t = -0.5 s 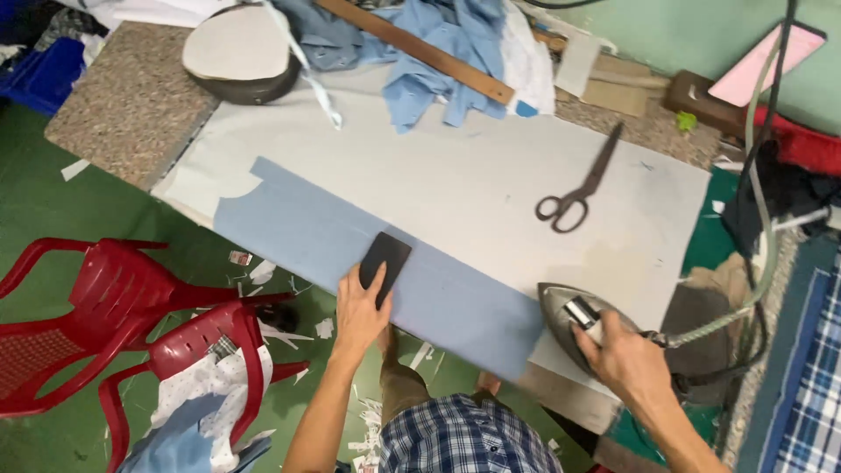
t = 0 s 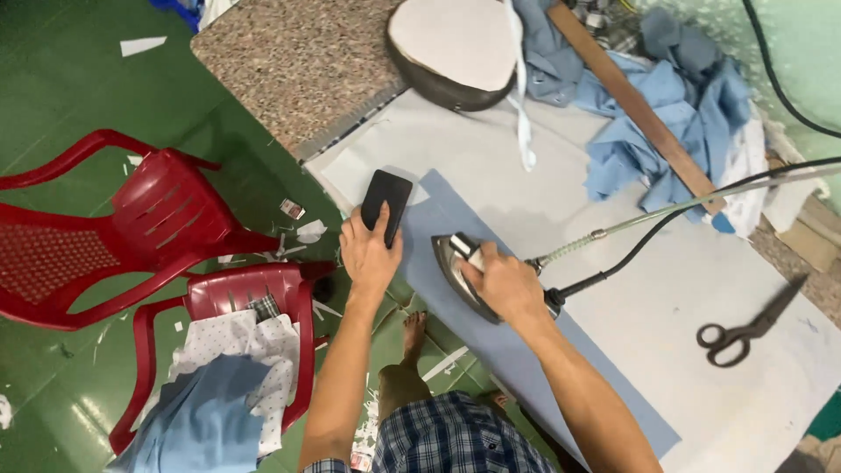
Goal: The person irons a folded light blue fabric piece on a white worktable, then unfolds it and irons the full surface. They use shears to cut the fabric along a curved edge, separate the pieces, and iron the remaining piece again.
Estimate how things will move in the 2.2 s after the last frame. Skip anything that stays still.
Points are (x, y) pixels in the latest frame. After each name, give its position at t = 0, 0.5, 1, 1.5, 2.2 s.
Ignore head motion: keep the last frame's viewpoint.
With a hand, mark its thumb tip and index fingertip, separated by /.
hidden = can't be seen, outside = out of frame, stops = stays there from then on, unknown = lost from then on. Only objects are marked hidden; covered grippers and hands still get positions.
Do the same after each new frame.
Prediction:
steam iron: (476, 276) (441, 185) (489, 247) (652, 422) outside
flat black rectangular block: (384, 206) (371, 194) (389, 203) (551, 327) (702, 461)
left hand: (397, 229)/(385, 207) (394, 220)/(380, 201) (399, 229)/(386, 206) (504, 333)/(531, 312) (724, 357)/(723, 343)
right hand: (460, 266)/(484, 262) (422, 158)/(453, 163) (474, 220)/(493, 230) (636, 390)/(646, 397) (757, 469)/outside

